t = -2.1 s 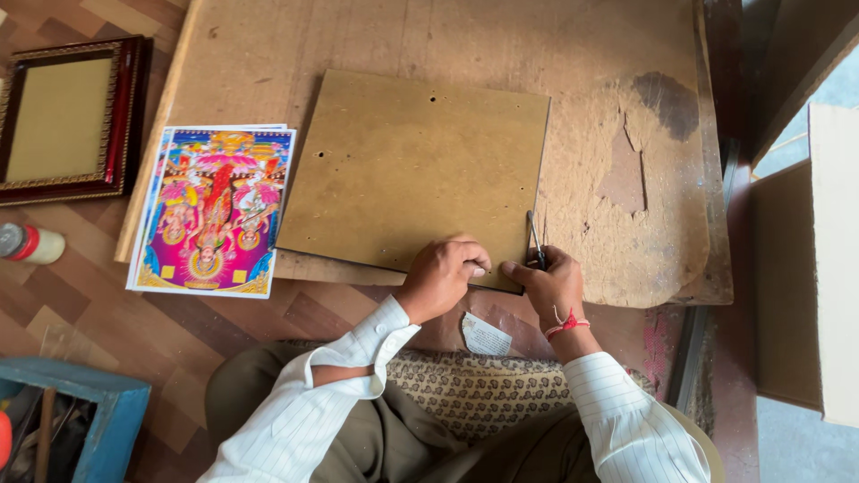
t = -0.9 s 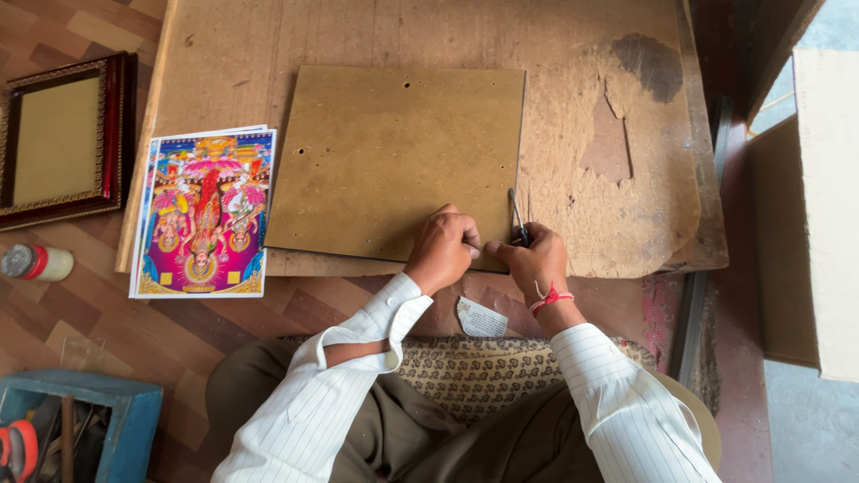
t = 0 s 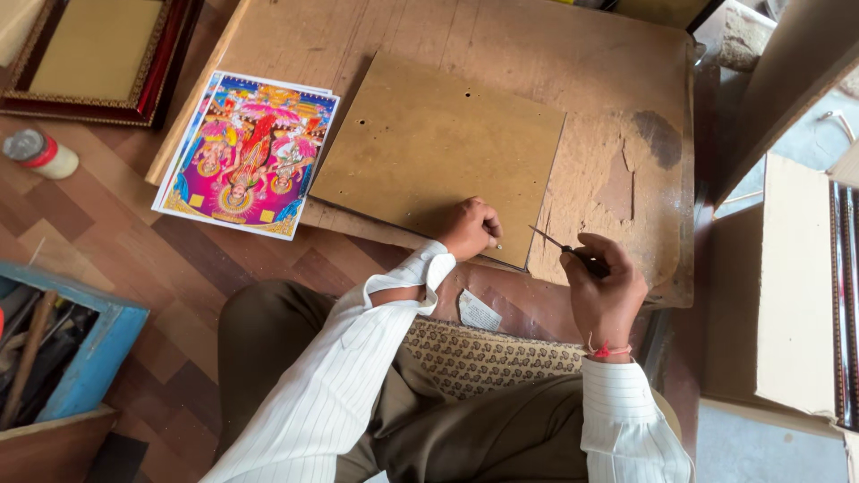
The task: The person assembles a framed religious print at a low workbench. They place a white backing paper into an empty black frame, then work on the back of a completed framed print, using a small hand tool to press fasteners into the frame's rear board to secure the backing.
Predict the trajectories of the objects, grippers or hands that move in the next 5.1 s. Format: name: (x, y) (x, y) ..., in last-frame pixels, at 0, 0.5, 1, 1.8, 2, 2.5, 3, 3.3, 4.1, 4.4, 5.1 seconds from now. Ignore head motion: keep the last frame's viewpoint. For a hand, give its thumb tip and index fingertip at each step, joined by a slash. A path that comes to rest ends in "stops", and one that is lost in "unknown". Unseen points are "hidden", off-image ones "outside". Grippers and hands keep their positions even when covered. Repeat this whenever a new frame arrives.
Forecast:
small black-handled screwdriver: (572, 251) (540, 245) (537, 239) (536, 233) stops
left hand: (499, 241)/(499, 232) (501, 243)/(502, 240) (511, 250)/(515, 243) (510, 250)/(515, 240) (511, 250)/(512, 241) (513, 248)/(514, 239) stops
right hand: (569, 257)/(584, 237) (540, 243)/(558, 217) (530, 233)/(554, 206) (525, 229)/(543, 215) (518, 227)/(537, 216) (515, 225)/(539, 217) (521, 221)/(539, 220) (531, 226)/(535, 202) (530, 225)/(533, 217) (528, 221)/(545, 223) (531, 227)/(544, 209)

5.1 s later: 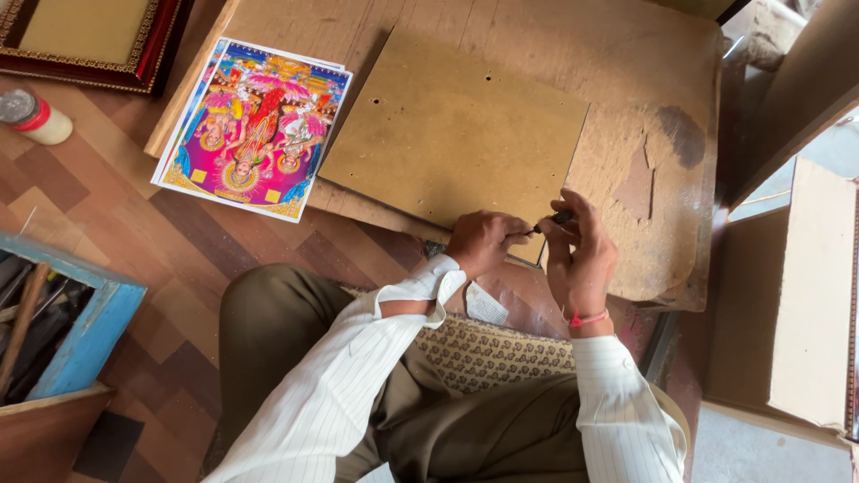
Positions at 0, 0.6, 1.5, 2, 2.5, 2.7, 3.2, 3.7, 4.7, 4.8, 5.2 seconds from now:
picture frame with brown backing board: (456, 142) (456, 142) (456, 142) (456, 142) (456, 142) (456, 142) (456, 142) (456, 142) (499, 153) stops
small black-handled screwdriver: (552, 221) (552, 223) (549, 222) (553, 230) (545, 226) (544, 225) (548, 226) (581, 256) (578, 238) (550, 246) (450, 282)
left hand: (528, 237)/(526, 231) (527, 239)/(527, 232) (532, 237)/(526, 231) (530, 239)/(529, 232) (529, 239)/(526, 231) (529, 239)/(526, 231) (528, 240)/(525, 232) (446, 193)/(448, 179) (426, 231)/(412, 216) (430, 232)/(416, 218) (434, 232)/(430, 235)
right hand: (547, 221)/(562, 204) (544, 216)/(562, 218) (543, 217)/(557, 210) (539, 216)/(560, 225) (550, 219)/(558, 189) (547, 221)/(555, 191) (549, 220)/(554, 209) (574, 239)/(574, 231) (556, 232)/(567, 219) (531, 241)/(534, 233) (443, 279)/(442, 268)

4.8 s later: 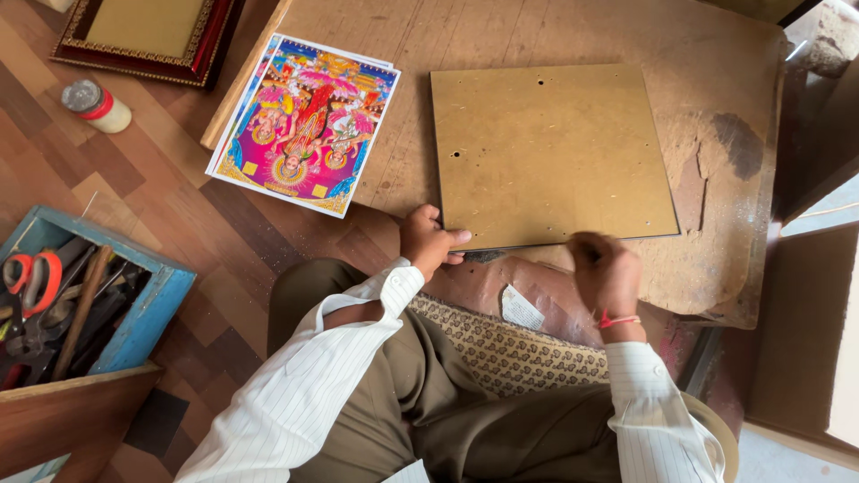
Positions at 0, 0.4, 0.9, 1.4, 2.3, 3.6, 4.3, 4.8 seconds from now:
small black-handled screwdriver: (591, 252) (485, 283) (495, 265) (526, 241) (591, 246) (513, 220) stops
left hand: (467, 232)/(454, 218) (472, 233)/(466, 235) (477, 232)/(470, 237) (489, 232)/(476, 233) (490, 227)/(488, 227) (491, 236)/(494, 229) (498, 235)/(497, 228) (502, 236)/(501, 232)
right hand: (571, 246)/(574, 238) (478, 280)/(477, 269) (474, 274)/(476, 269) (510, 236)/(510, 230) (602, 212)/(602, 186) (517, 222)/(522, 188) (501, 217)/(505, 183) (507, 220)/(510, 193)

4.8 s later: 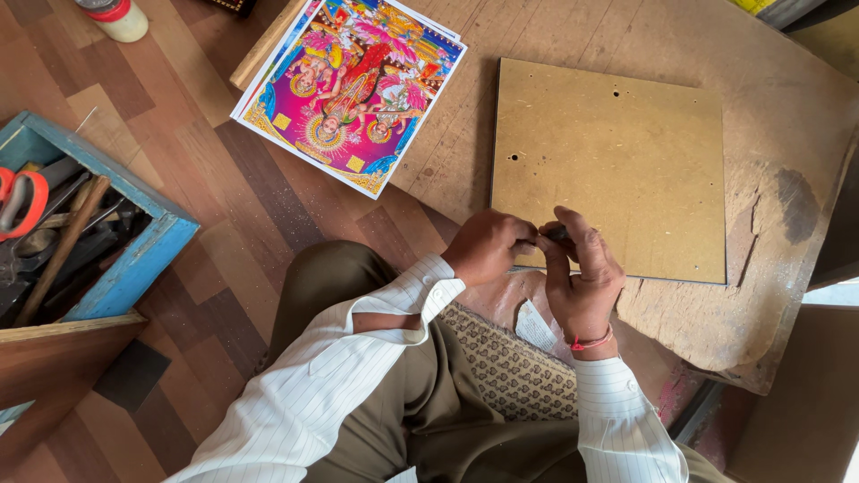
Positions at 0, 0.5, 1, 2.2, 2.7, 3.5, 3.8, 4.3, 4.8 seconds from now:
small black-handled screwdriver: (553, 235) (560, 235) (560, 235) (564, 234) (564, 236) (566, 231) stops
right hand: (551, 237)/(564, 210) (557, 237)/(579, 209) (554, 236)/(580, 211) (555, 235)/(578, 218) (556, 235)/(571, 218) (565, 230)/(572, 203) (557, 221)/(580, 221) stops

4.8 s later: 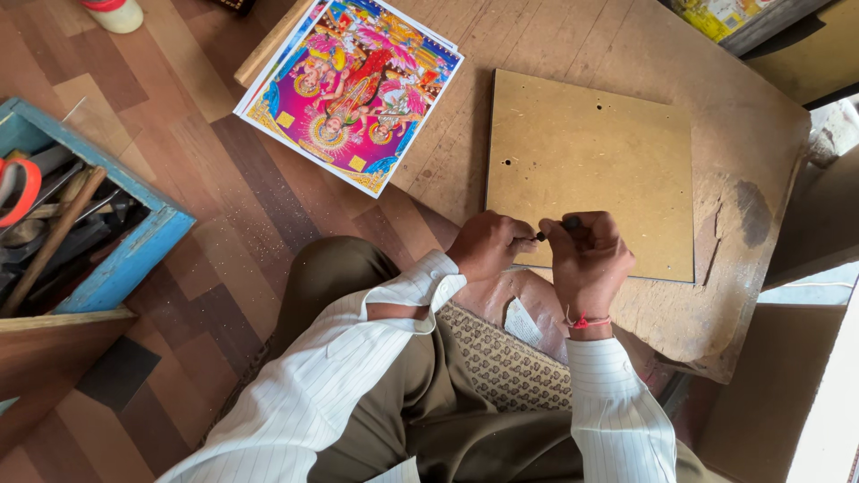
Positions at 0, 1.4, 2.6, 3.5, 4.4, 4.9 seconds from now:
small black-handled screwdriver: (556, 229) (560, 229) (557, 228) (557, 233) (555, 235) (578, 241)
left hand: (535, 246)/(529, 243) (546, 242)/(544, 236) (549, 246)/(544, 238) (548, 246)/(542, 240) (541, 248)/(539, 242) (528, 217)/(530, 205)
right hand: (549, 223)/(566, 223) (556, 223)/(567, 212) (554, 227)/(561, 204) (549, 224)/(562, 221) (553, 232)/(559, 212) (589, 239)/(588, 236)

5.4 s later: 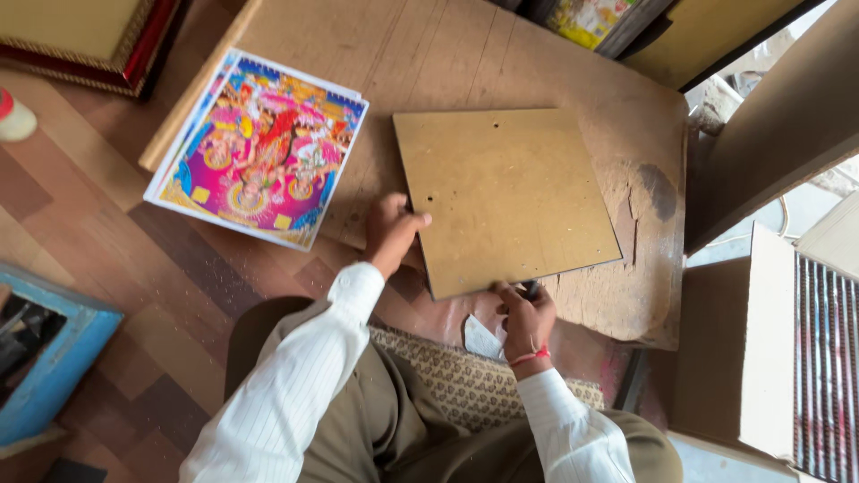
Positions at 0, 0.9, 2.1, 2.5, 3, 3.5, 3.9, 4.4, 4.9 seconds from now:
picture frame with brown backing board: (503, 199) (469, 177) stops
small black-handled screwdriver: (530, 288) (505, 307) (449, 335) (448, 334) (450, 330) (463, 313) (486, 288) (471, 298) (472, 296)
left hand: (430, 213)/(423, 203) (452, 283)/(449, 288) (435, 290)/(430, 289) (426, 297)/(426, 298) (435, 291)/(434, 290) (436, 293)/(439, 291) (442, 253)/(445, 251) (443, 261)/(449, 262) (445, 259)/(445, 255)
right hand: (503, 278)/(510, 279) (488, 310)/(497, 299) (446, 346)/(451, 344) (446, 345)/(451, 343) (446, 342)/(454, 340) (453, 320)/(460, 317) (479, 287)/(480, 270) (469, 298)/(465, 276) (470, 297)/(465, 275)

